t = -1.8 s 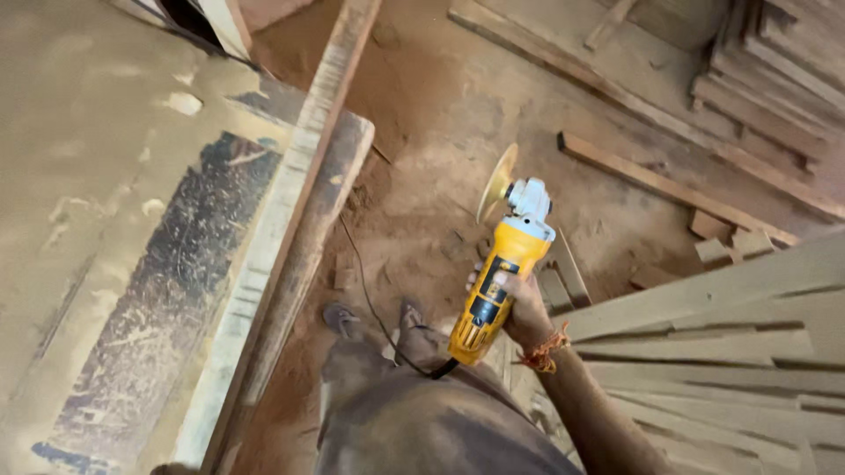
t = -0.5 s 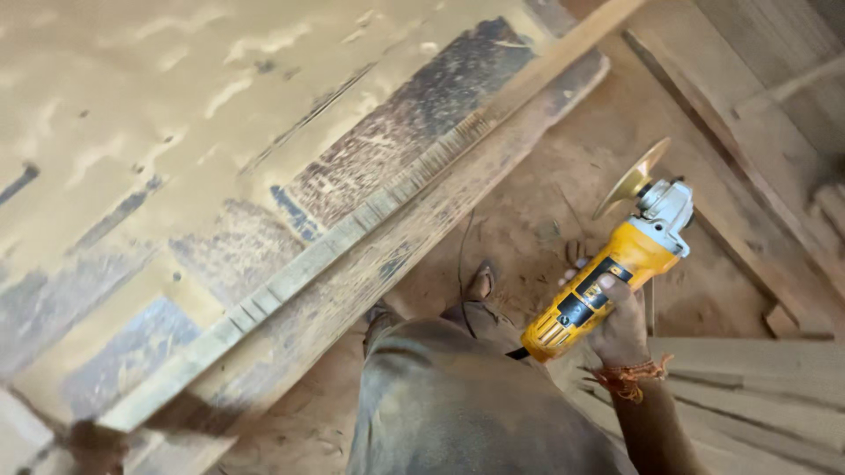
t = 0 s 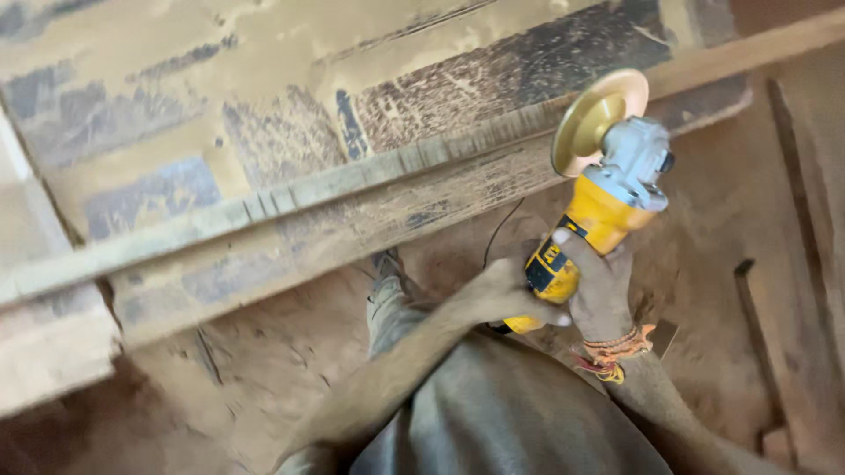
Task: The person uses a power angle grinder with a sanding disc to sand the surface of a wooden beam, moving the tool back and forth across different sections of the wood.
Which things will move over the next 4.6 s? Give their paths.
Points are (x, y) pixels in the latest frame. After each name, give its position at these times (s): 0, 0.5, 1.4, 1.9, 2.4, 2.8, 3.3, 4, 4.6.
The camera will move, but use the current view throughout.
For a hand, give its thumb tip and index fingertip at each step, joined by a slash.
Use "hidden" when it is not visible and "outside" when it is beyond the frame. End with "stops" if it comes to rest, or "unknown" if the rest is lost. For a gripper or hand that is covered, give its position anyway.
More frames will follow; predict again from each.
yellow angle grinder with sanding disc: (594, 218) (529, 202) (522, 209) (579, 198) (628, 193) (671, 182) (662, 170) (414, 233) (382, 235)
left hand: (565, 319)/(563, 253) (560, 266)/(559, 249) (565, 266)/(561, 231) (623, 255)/(618, 223) (667, 252)/(665, 227) (708, 246)/(704, 220) (703, 229)/(689, 202) (471, 269)/(465, 241) (433, 269)/(434, 236)
right hand: (560, 238)/(577, 213) (506, 198)/(542, 143) (485, 192)/(505, 131) (546, 181)/(571, 121) (600, 169)/(627, 113) (646, 157)/(675, 104) (647, 137)/(661, 92) (373, 232)/(371, 170) (330, 229)/(337, 161)

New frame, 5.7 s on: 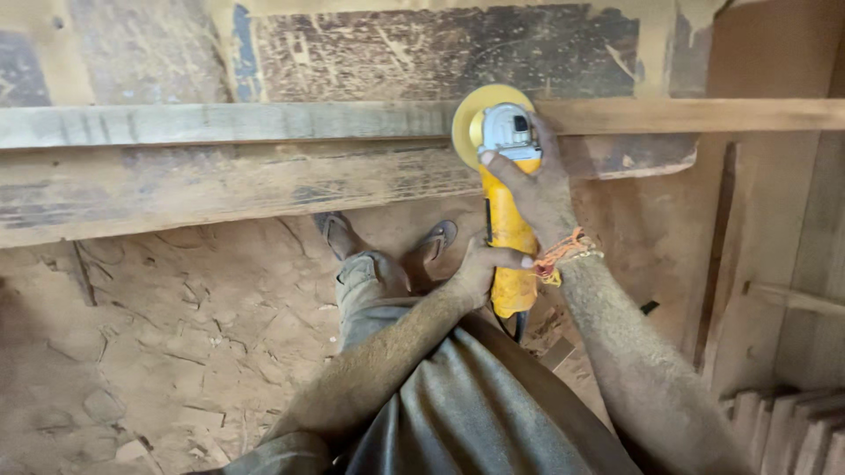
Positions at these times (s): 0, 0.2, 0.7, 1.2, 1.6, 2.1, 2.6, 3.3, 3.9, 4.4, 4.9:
yellow angle grinder with sanding disc: (508, 198) (545, 192) (534, 175) (436, 178) (424, 180) (477, 177) (522, 178) (426, 197) (185, 183) (211, 172) (344, 166)
left hand: (523, 261)/(529, 240) (559, 259)/(558, 234) (545, 240)/(547, 232) (456, 243)/(463, 223) (448, 241)/(452, 220) (497, 238)/(501, 220) (542, 240)/(545, 228) (470, 258)/(467, 230) (267, 221)/(263, 187) (289, 201)/(289, 174) (411, 210)/(407, 178)
right hand: (488, 157)/(528, 113) (537, 146)/(580, 108) (520, 126)/(545, 85) (400, 133)/(417, 84) (387, 137)/(402, 90) (447, 127)/(465, 81) (498, 129)/(517, 86) (385, 165)/(382, 117) (111, 168)/(70, 113) (130, 157)/(95, 107) (279, 142)/(259, 94)

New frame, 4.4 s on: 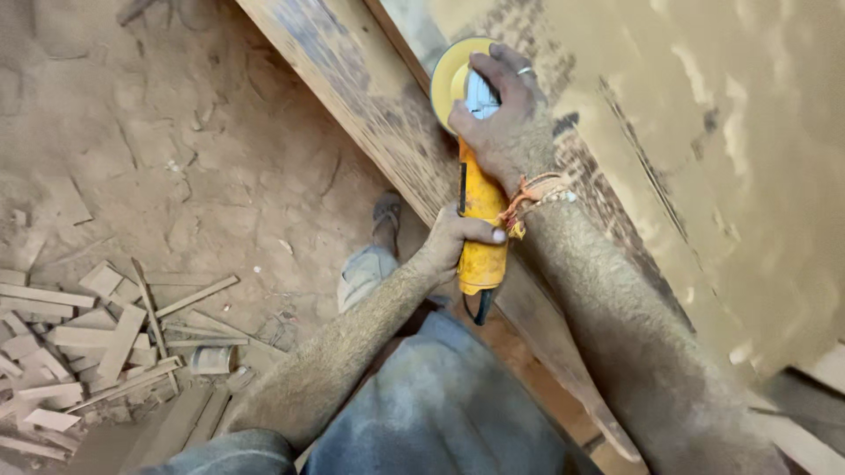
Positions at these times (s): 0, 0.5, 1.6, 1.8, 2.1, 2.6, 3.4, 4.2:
yellow angle grinder with sanding disc: (479, 169) (532, 247) (676, 387) (674, 368) (648, 340) (599, 287) (494, 184) (496, 216)
left hand: (498, 236)/(505, 217) (534, 310)/(543, 287) (660, 446)/(663, 426) (660, 429)/(657, 411) (636, 401)/(638, 377) (596, 354)/(603, 328) (508, 255)/(513, 237) (495, 282)/(507, 259)
right hand: (458, 110)/(478, 65) (526, 199)/(549, 165) (692, 349)/(724, 332) (689, 329)/(722, 308) (661, 300)/(688, 275) (600, 247)/(624, 215) (476, 133)/(497, 89) (484, 162)/(511, 124)

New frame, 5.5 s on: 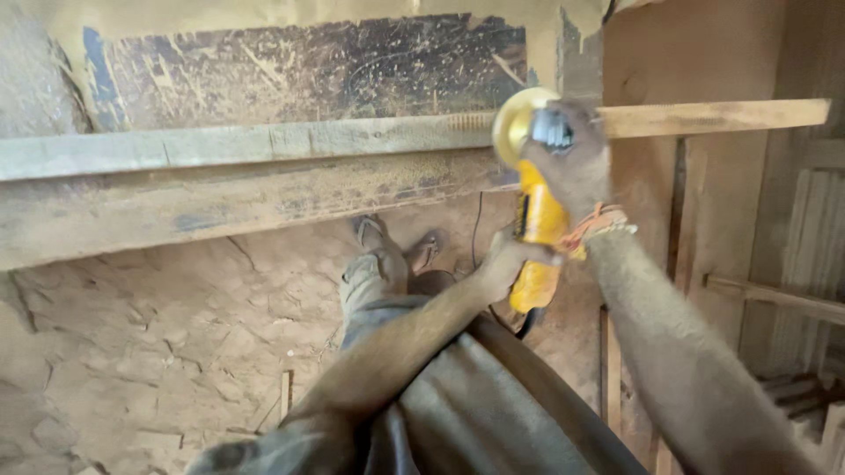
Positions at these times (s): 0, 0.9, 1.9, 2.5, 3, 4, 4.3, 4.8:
yellow angle grinder with sanding disc: (541, 198) (482, 217) (647, 219) (521, 223) (679, 217) (679, 210) (595, 218) (777, 218)
left hand: (551, 261)/(556, 244) (492, 278)/(499, 253) (653, 281)/(651, 261) (536, 281)/(544, 264) (685, 277)/(684, 261) (692, 271)/(685, 253) (613, 274)/(608, 254) (783, 279)/(776, 256)
right hand: (528, 146)/(552, 111) (457, 183)/(496, 135) (656, 178)/(678, 148) (497, 197)/(530, 140) (682, 179)/(702, 144) (685, 171)/(702, 131) (581, 192)/(607, 141) (799, 171)/(821, 147)

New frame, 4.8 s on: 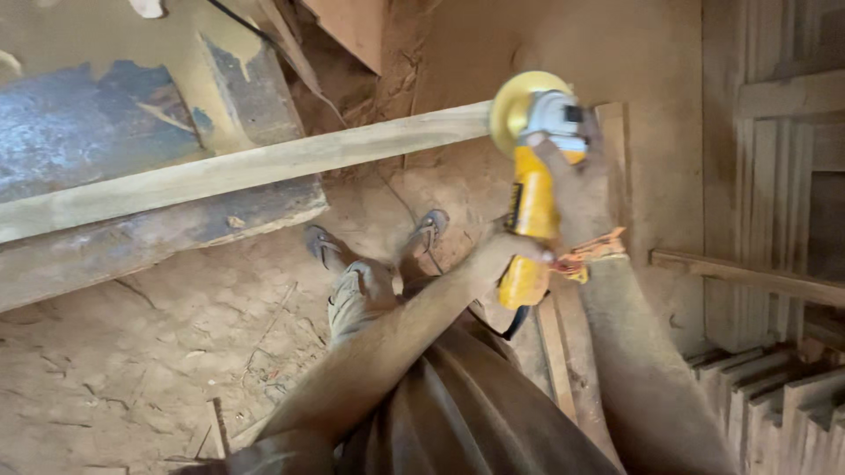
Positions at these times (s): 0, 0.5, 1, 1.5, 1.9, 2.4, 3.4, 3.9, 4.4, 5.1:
yellow angle grinder with sanding disc: (536, 189) (471, 211) (485, 187) (267, 196) (139, 259) (104, 316) (242, 223) (254, 233) (357, 232) (501, 215)
long wooden beam: (284, 160) (284, 160) (284, 160) (284, 160) (284, 160) (270, 131) (262, 136) stops
left hand: (546, 256)/(551, 230) (485, 283)/(489, 255) (506, 257)/(507, 226) (312, 255)/(324, 234) (197, 319)/(206, 276) (192, 352)/(188, 295) (281, 273)/(291, 245) (291, 274)/(314, 249) (387, 281)/(408, 256) (518, 267)/(526, 259)
right hand: (533, 135)/(572, 104) (465, 172)/(505, 129) (475, 150)/(511, 107) (203, 171)/(241, 98) (427, 155)/(442, 76) (469, 144)/(458, 108) (180, 208)/(227, 141) (186, 223)/(232, 146) (313, 216)/(357, 151) (479, 181)/(521, 134)

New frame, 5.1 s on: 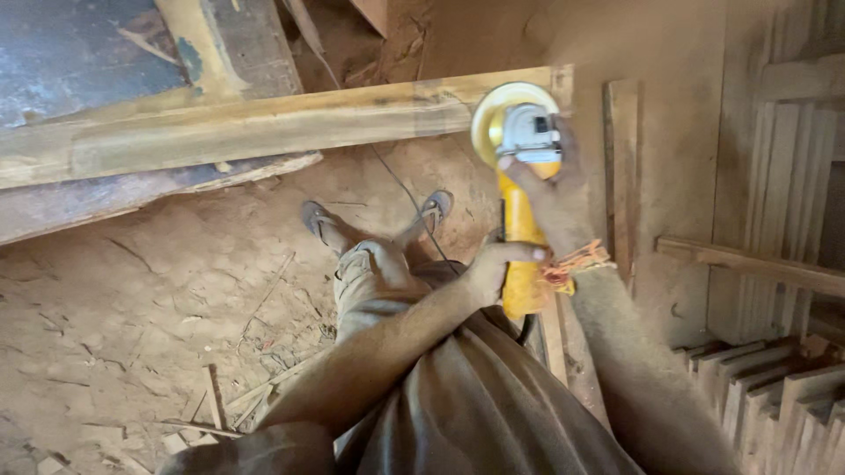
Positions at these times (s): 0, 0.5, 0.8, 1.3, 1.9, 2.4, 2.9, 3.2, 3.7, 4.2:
yellow angle grinder with sanding disc: (526, 201) (562, 173) (454, 173) (227, 175) (344, 179) (448, 193) (585, 208) (492, 198) (487, 197) (475, 173)
left hand: (538, 255)/(545, 247) (575, 228)/(578, 214) (476, 222)/(483, 213) (258, 219)/(286, 199) (369, 226)/(384, 221) (458, 241)/(468, 239) (580, 257)/(585, 252) (489, 251)/(493, 238) (474, 249)/(481, 248) (463, 221)/(469, 225)
right hand: (509, 163)/(553, 118) (565, 122)/(603, 89) (429, 130)/(472, 80) (158, 150)/(214, 81) (297, 142)/(351, 90) (425, 151)/(475, 112) (600, 164)/(633, 149) (495, 158)/(538, 144) (501, 153)/(542, 145) (485, 122)/(531, 111)

